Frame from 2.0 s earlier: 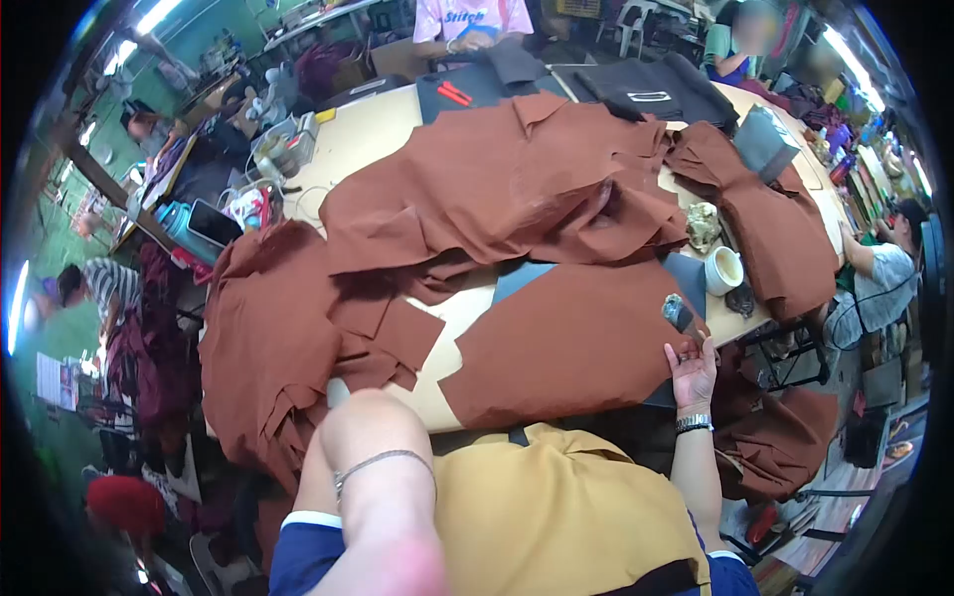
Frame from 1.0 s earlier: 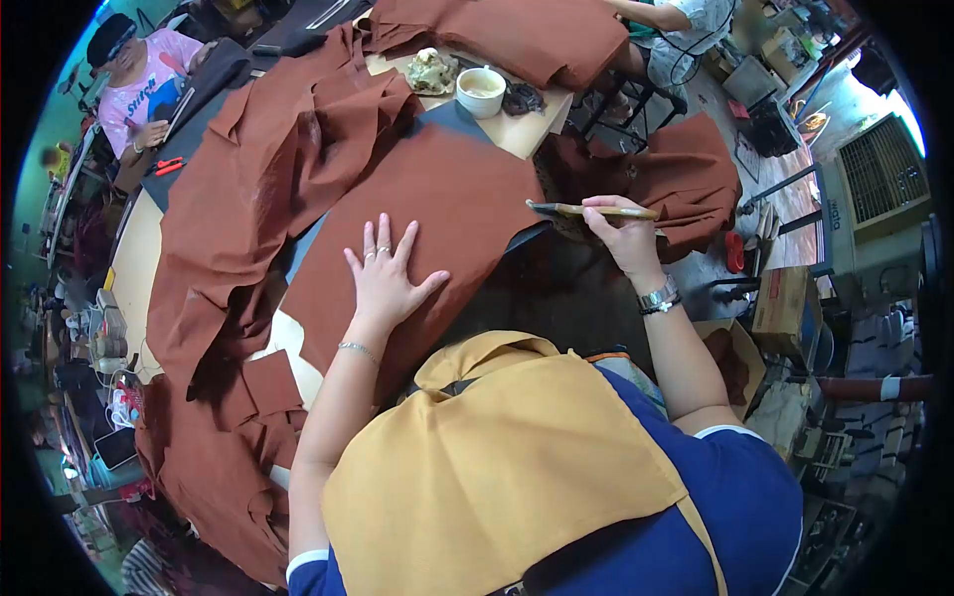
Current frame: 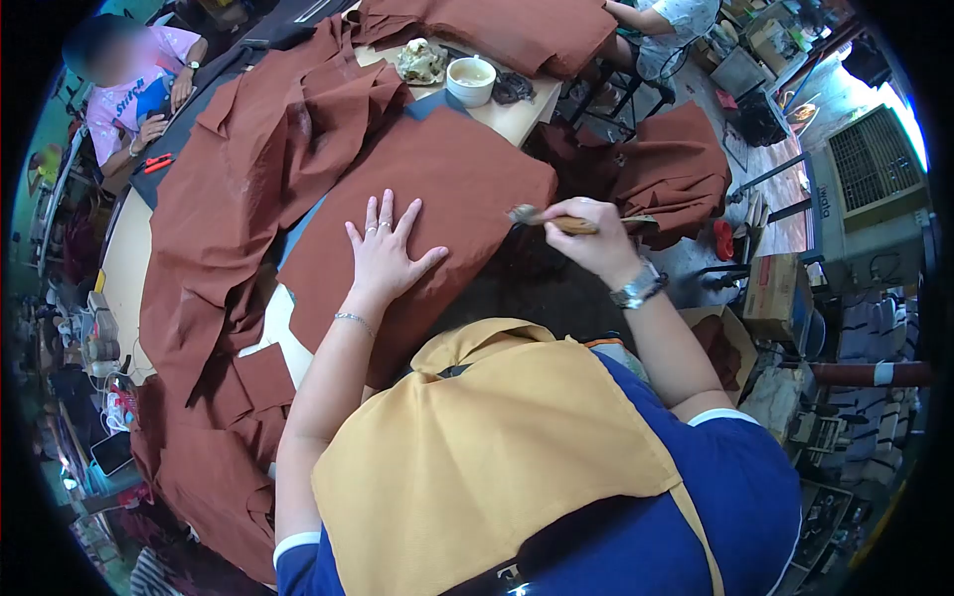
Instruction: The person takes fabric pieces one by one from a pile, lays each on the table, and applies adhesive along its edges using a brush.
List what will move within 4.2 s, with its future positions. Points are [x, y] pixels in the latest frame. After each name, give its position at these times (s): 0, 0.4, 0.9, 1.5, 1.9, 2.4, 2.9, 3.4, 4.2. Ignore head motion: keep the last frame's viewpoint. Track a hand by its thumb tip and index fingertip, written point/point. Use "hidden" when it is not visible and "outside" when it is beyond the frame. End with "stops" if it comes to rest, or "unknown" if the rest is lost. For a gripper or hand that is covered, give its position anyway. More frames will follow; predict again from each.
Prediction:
wooden-handled glue brush: [558, 222] [572, 220] [567, 130] [518, 63] [544, 189] [519, 247] [487, 264] [456, 291] [442, 302]
rust-brown fabric piece: [419, 229] [422, 222] [426, 213] [416, 216] [417, 212] [414, 211] [411, 213] [415, 208] [428, 204]
right hand: [556, 226]/[556, 215] [560, 225]/[558, 215] [561, 132]/[562, 123] [505, 63]/[512, 61] [535, 192]/[533, 184] [516, 253]/[515, 243] [480, 277]/[479, 265] [455, 302]/[449, 291] [445, 314]/[435, 304]

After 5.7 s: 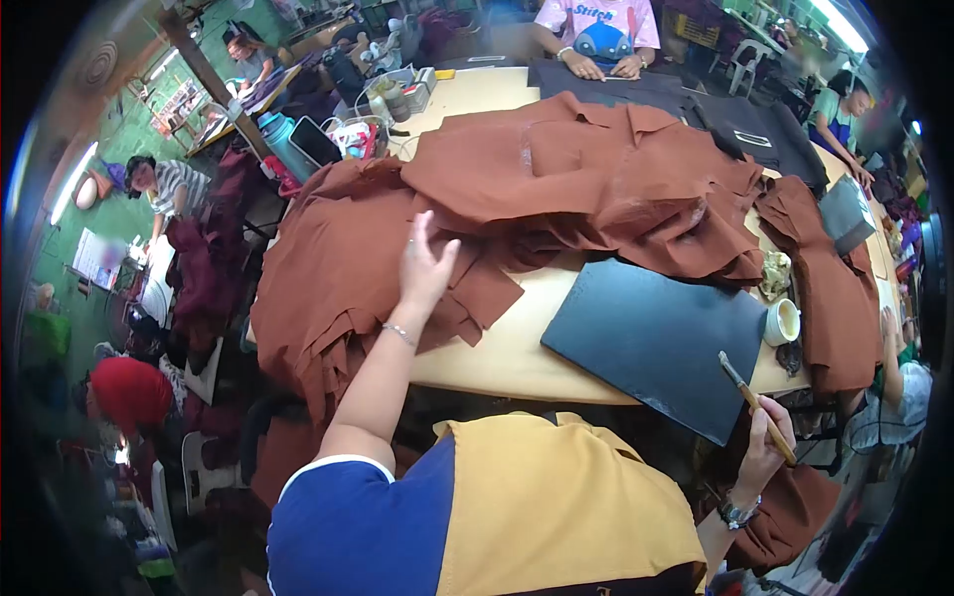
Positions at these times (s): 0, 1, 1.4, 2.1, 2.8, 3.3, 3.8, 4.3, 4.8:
wooden-handled glue brush: [754, 404] [755, 389] [732, 380] [757, 387] [809, 408] [828, 378] [811, 331] [803, 328] [798, 371]
rust-brown fabric piece: [350, 261] [400, 298] [619, 338] [649, 351] [688, 369] [669, 351] [662, 358] stops
left hand: [453, 242]/[423, 214] [480, 233]/[507, 221] [609, 347]/[621, 304] [618, 363]/[628, 316] [644, 363]/[657, 320] [641, 348]/[643, 292] [634, 369]/[649, 319] stops
right hand: [761, 411]/[760, 401] [734, 381]/[741, 371] [691, 374]/[722, 372] [725, 382]/[750, 380] [780, 393]/[794, 406] [831, 370]/[831, 368] [806, 329]/[809, 329] [798, 325]/[801, 324] [794, 369]/[795, 365]

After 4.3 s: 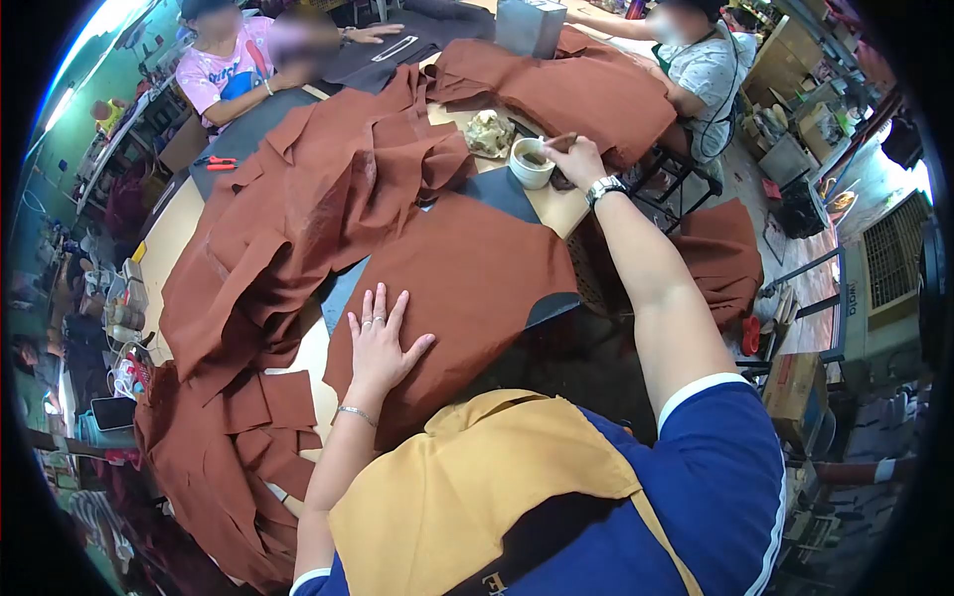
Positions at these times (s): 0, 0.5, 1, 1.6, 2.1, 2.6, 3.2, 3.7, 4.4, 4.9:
wooden-handled glue brush: [552, 148] [573, 190] [602, 319] [597, 309] [613, 313] [603, 316] [554, 341] [505, 352] [459, 373] [496, 376]
rust-brown fabric piece: [447, 305] [447, 305] [463, 303] [460, 300] [464, 294] [462, 283] [462, 280] [462, 278] [466, 269] [473, 277]
left hand: [431, 340]/[402, 293] [428, 339]/[402, 291] [448, 334]/[428, 282] [448, 326]/[430, 275] [457, 298]/[450, 245] [439, 337]/[415, 284] unknown
right hand: [543, 151]/[548, 146] [566, 194]/[566, 188] [599, 321]/[602, 311] [591, 316]/[592, 306] [599, 317]/[600, 309] [591, 321]/[591, 313] [545, 347]/[547, 338] [500, 359]/[500, 349] [462, 376]/[457, 366] [492, 380]/[487, 372]

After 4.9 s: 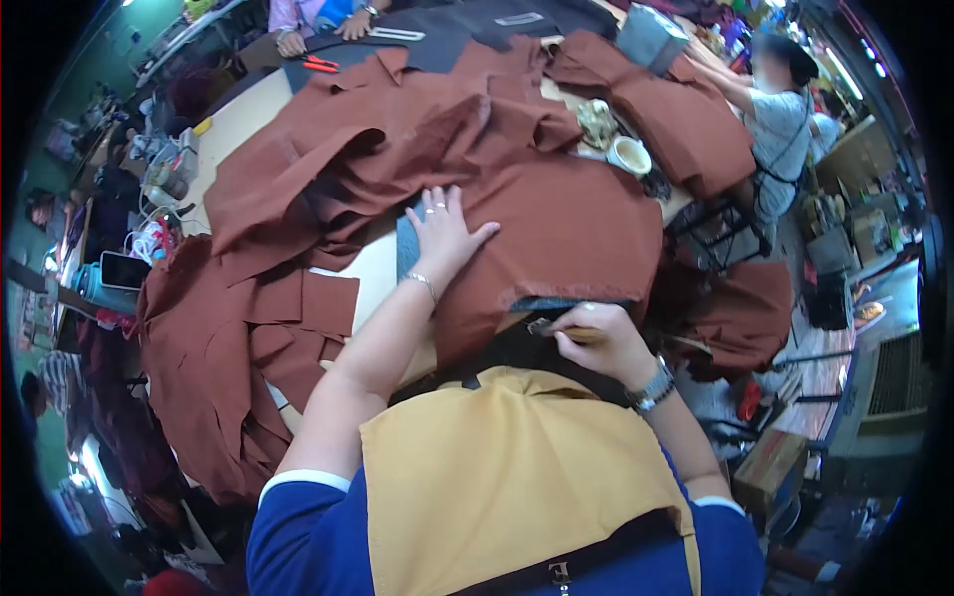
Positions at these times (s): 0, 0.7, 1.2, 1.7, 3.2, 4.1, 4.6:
wooden-handled glue brush: [568, 332] [649, 215] [503, 186] [527, 193] [649, 236] [616, 213] [717, 259]
rust-brown fabric piece: [544, 246] [345, 230] [318, 527] [368, 551] [368, 551] hidden hidden
rust-brown fabric piece: hidden hidden hidden [206, 371] [212, 347] [419, 268] [528, 255]
left hand: [492, 226]/[457, 190] [191, 281]/[211, 256] outside/[305, 586] [296, 557]/[290, 563] [295, 307]/[284, 307] [454, 286]/[445, 247] [509, 266]/[490, 216]
right hand: [563, 335]/[561, 326] [656, 217]/[642, 203] [509, 182]/[489, 174] [526, 193]/[511, 185] [647, 233]/[633, 219] [592, 230]/[609, 215] [689, 259]/[699, 260]

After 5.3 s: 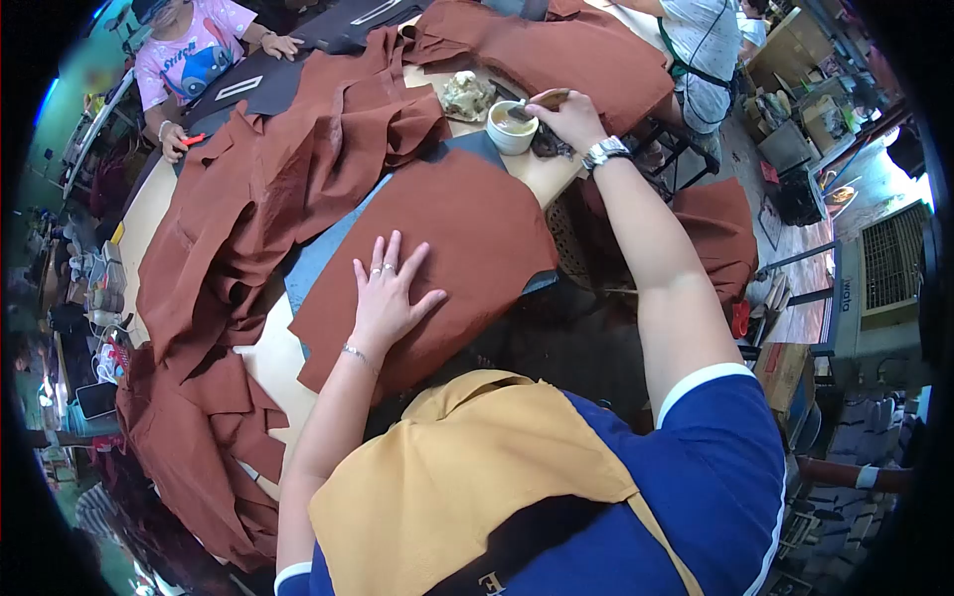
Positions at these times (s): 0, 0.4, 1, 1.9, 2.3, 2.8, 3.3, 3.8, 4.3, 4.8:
wooden-handled glue brush: [538, 103] [558, 120] [602, 294] [563, 297] [583, 299] [575, 304] [502, 326] [506, 336] [434, 352] [463, 347]
left hand: [439, 294]/[423, 246] [417, 275]/[421, 272] [419, 311]/[396, 255] [434, 283]/[419, 224] unknown
right hand: [528, 110]/[533, 105] [544, 123]/[548, 114] [594, 296]/[597, 284] [569, 301]/[570, 290] [571, 306]/[572, 295] [559, 309]/[561, 296] [504, 329]/[505, 318] [487, 341]/[488, 330] [439, 356]/[436, 345] [448, 355]/[446, 343]

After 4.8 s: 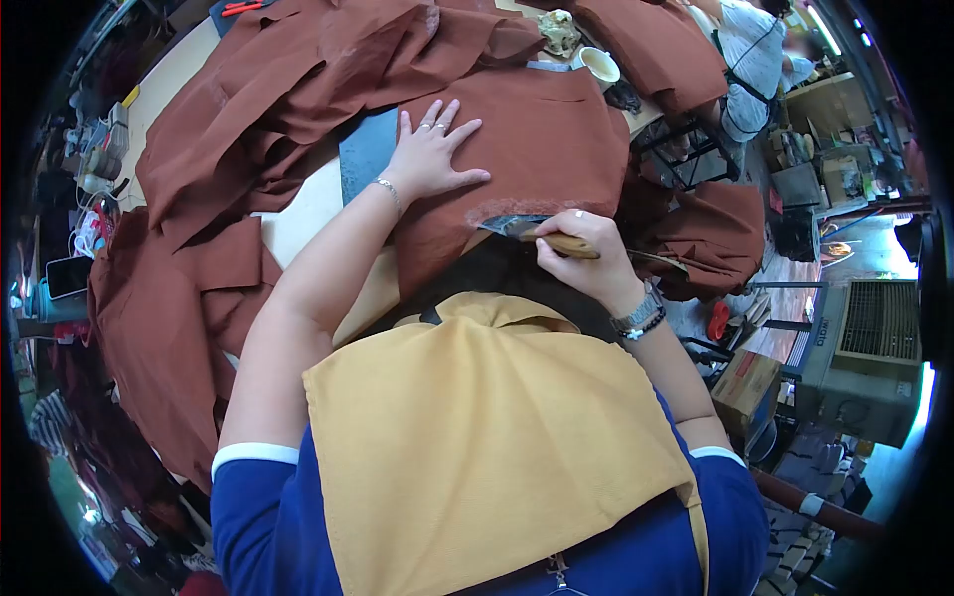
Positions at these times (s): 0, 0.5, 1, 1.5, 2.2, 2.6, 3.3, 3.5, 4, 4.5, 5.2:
wooden-handled glue brush: [553, 238] [583, 240] [722, 239] [732, 246] [668, 171] [655, 172] [640, 185] [599, 162] [751, 153] [646, 64] [646, 100]
rust-brown fabric piece: [510, 156] [509, 153] [582, 107] outside [324, 43] stops
rust-brown fabric piece: hidden hidden hidden hidden [157, 372] [143, 369] [454, 144] [456, 143] [605, 158] [491, 177] [486, 179]
left hand: [484, 180]/[475, 122] [461, 143]/[405, 97] outside outside [210, 275]/[176, 271] [149, 300]/[151, 299] [442, 180]/[435, 135] [448, 184]/[433, 140] [534, 197]/[528, 141] [427, 257]/[395, 196] [459, 205]/[443, 149]
right hand: [535, 244]/[537, 231] [575, 244]/[574, 232] [718, 237]/[719, 228] [730, 245]/[731, 236] [672, 172]/[664, 162] [653, 170]/[645, 158] [616, 169]/[632, 163] [554, 175]/[585, 162] [715, 141]/[730, 145] [639, 64]/[640, 57] [638, 101]/[636, 99]

